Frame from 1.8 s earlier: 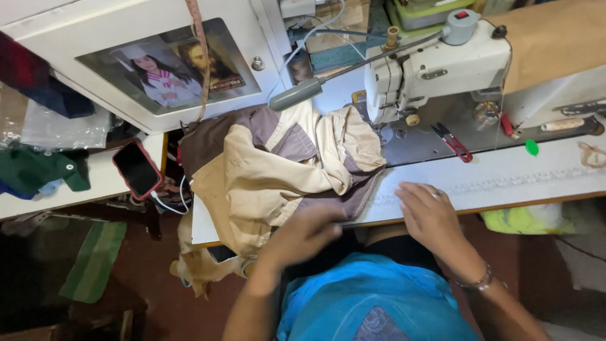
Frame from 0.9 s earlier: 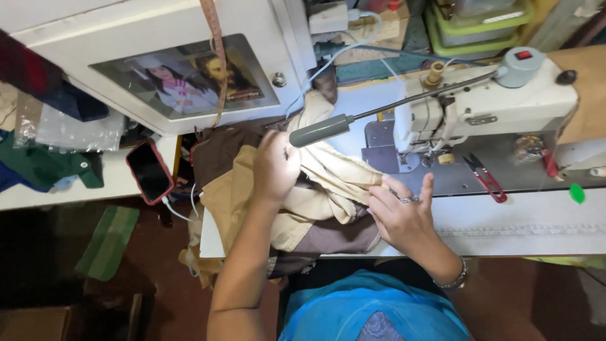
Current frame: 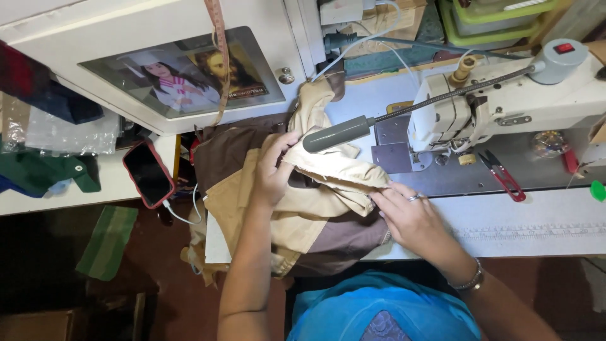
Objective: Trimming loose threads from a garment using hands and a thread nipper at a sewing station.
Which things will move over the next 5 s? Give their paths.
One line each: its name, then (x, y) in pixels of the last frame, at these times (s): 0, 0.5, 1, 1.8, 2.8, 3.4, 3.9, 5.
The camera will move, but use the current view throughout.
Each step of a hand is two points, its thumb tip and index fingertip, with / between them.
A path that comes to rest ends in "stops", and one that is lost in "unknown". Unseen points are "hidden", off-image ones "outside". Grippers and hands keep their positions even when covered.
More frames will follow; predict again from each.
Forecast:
tan and brown garment: (299, 201) (271, 247) (267, 271) (312, 211) (304, 217) (316, 212) (312, 214) (310, 213)
left hand: (292, 152)/(295, 136) (212, 278)/(209, 238) (168, 340)/(154, 267) (336, 148)/(343, 137) (336, 186)/(326, 158) (350, 145)/(344, 130) (347, 166)/(343, 143) (352, 173)/(348, 172)
right hand: (380, 208)/(372, 196) (373, 319)/(354, 324) (353, 308)/(347, 304) (378, 259)/(366, 233) (338, 275)/(328, 239) (341, 282)/(331, 244) (379, 208)/(375, 200) (507, 191)/(503, 183)

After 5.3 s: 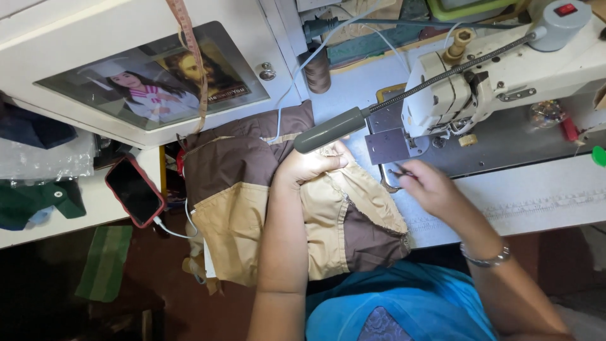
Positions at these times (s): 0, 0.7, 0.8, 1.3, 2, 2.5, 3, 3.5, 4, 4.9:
red thread nipper: (407, 172) (366, 164) (363, 164) (362, 165) (362, 164) (373, 154) (369, 156) (356, 150) (365, 141) hidden
left hand: (351, 162)/(351, 154) (350, 165)/(349, 134) (350, 164)/(348, 134) (349, 166)/(348, 137) (350, 168)/(347, 141) (343, 159)/(339, 135) (337, 151)/(334, 133) (338, 151)/(337, 129) stops
right hand: (402, 184)/(396, 179) (365, 169)/(364, 169) (364, 169)/(364, 170) (362, 167)/(364, 171) (363, 165)/(364, 172) (373, 152)/(373, 164) (364, 160)/(361, 156) (350, 152)/(350, 151) (355, 140)/(355, 148) (349, 141)/(354, 150)

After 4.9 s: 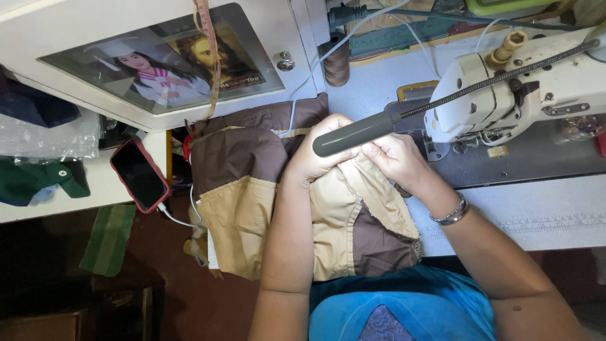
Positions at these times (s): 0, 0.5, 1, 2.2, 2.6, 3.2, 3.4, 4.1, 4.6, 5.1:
red thread nipper: hidden hidden hidden (373, 155) (371, 158) (377, 155) (374, 156) (373, 155) (381, 196) (390, 214)
left hand: (359, 150)/(357, 131) (355, 152)/(351, 138) (357, 153)/(355, 138) (344, 143)/(334, 132) (351, 147)/(342, 134) (353, 150)/(346, 135) (353, 152)/(346, 136) (357, 154)/(351, 134) (354, 155)/(348, 134) (352, 155)/(350, 139)
right hand: (366, 140)/(370, 149) (365, 147)/(373, 148) (360, 142)/(381, 153) (358, 157)/(361, 147) (356, 162)/(358, 152) (364, 156)/(365, 154) (360, 161)/(363, 152) (363, 157)/(364, 151) (366, 206)/(372, 191) (378, 215)/(380, 214)

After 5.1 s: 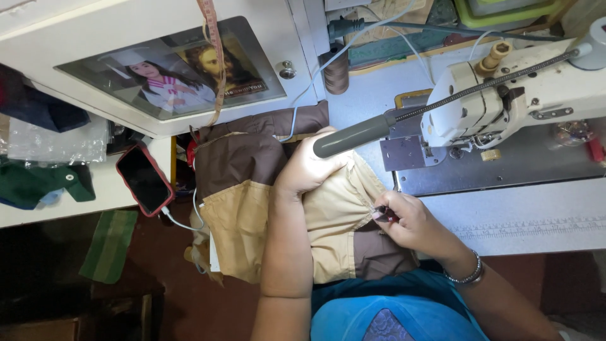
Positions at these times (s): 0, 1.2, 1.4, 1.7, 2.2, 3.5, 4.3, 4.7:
red thread nipper: (387, 214) (379, 158) (377, 159) (375, 160) (379, 160) (374, 160) (395, 161) (375, 157)
left hand: (351, 158)/(349, 142) (353, 155)/(339, 134) (355, 153)/(339, 134) (355, 154)/(342, 134) stops
right hand: (376, 216)/(378, 214) (379, 164)/(373, 165) (378, 163)/(374, 165) (374, 163)/(371, 162) (380, 161)/(375, 165) (371, 161)/(369, 161) (394, 165)/(386, 164) (374, 159)/(373, 161)

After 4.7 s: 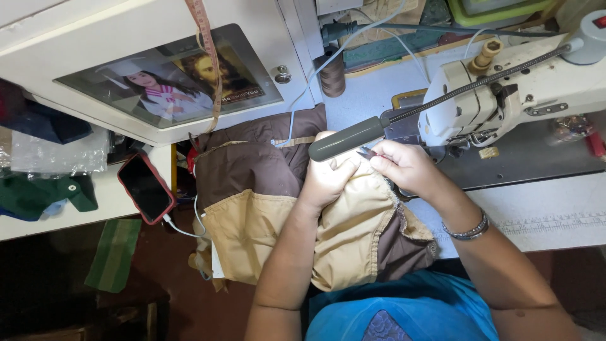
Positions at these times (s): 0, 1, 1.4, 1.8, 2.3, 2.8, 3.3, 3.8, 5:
red thread nipper: (373, 156) (405, 184) (388, 178) (380, 172) (394, 166) (407, 184) (400, 176) (404, 165) (388, 181)
left hand: (356, 158)/(342, 136) (365, 168)/(356, 152) (368, 168)/(360, 153) (367, 169)/(358, 153) (364, 168)/(358, 154) (364, 165)/(360, 156) (375, 180)/(373, 168) (358, 167)/(344, 124) (359, 169)/(347, 130)
right hand: (373, 158)/(371, 159) (388, 191)/(390, 177) (387, 182)/(379, 176) (380, 176)/(376, 172) (395, 165)/(388, 171) (399, 184)/(389, 178) (385, 175)/(383, 176) (397, 170)/(389, 170) (389, 185)/(382, 190)

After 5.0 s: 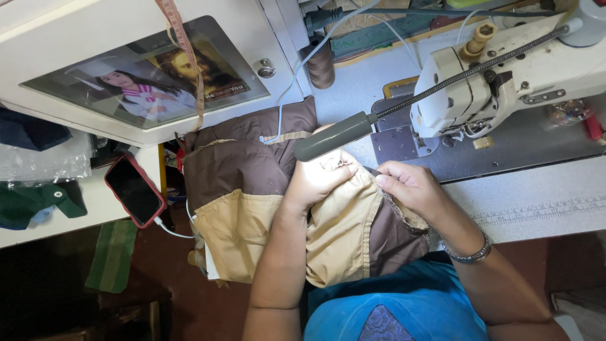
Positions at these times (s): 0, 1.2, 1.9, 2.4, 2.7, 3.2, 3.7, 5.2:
tan and brown garment: (313, 217) (312, 217) (309, 214) (310, 216) (310, 215) (310, 216) (310, 216) (295, 217)
red thread nipper: (378, 174) (391, 163) (400, 186) (380, 177) (375, 176) (374, 178) (373, 174) (516, 160)
left hand: (348, 163)/(334, 124) (346, 160)/(333, 127) (339, 152)/(329, 126) (345, 158)/(334, 129) (345, 158)/(334, 129) (345, 159)/(334, 130) (346, 159)/(335, 131) (366, 229)/(352, 194)
right hand: (379, 178)/(373, 183) (393, 165)/(386, 175) (390, 195)/(389, 183) (376, 180)/(373, 181) (377, 178)/(375, 185) (375, 180)/(372, 181) (377, 176)/(374, 181) (378, 190)/(382, 153)

